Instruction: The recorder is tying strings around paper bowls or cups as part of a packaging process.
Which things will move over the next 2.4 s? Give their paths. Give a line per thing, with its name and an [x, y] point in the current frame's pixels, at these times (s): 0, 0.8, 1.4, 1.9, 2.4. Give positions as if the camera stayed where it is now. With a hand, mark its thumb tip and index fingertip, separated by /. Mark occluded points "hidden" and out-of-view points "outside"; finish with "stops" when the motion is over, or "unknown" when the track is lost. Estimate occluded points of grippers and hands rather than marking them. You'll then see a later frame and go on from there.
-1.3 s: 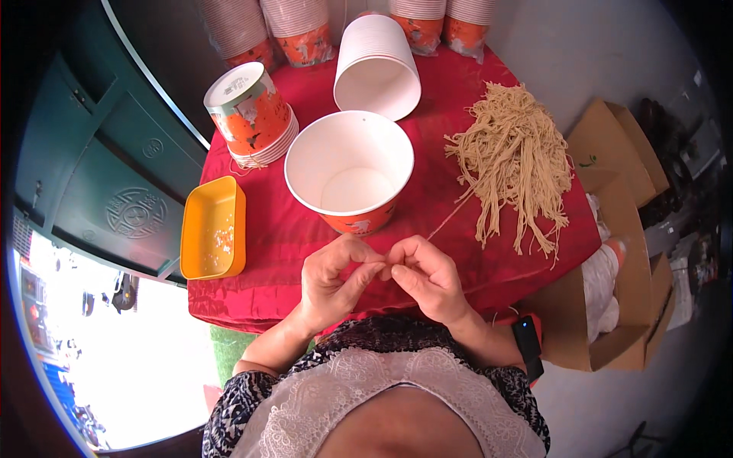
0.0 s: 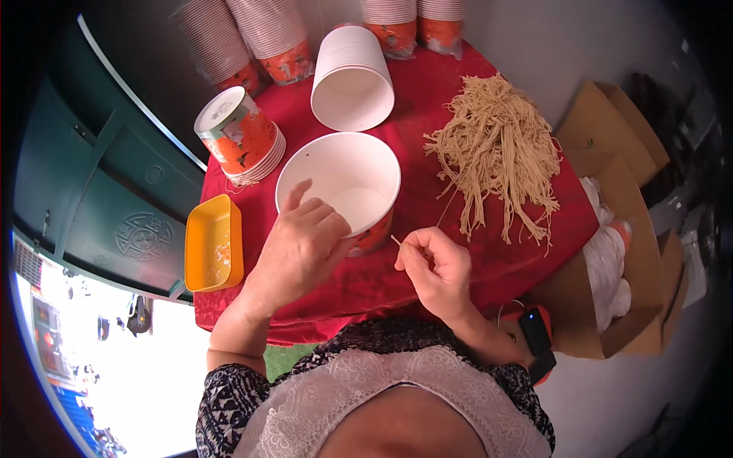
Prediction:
tan string: [401, 244] [389, 236] [381, 231] [383, 234] [398, 221]
left hand: [347, 241]/[341, 237] [342, 210]/[351, 204] [366, 227]/[368, 222] [365, 226]/[356, 235] [382, 216]/[381, 219]

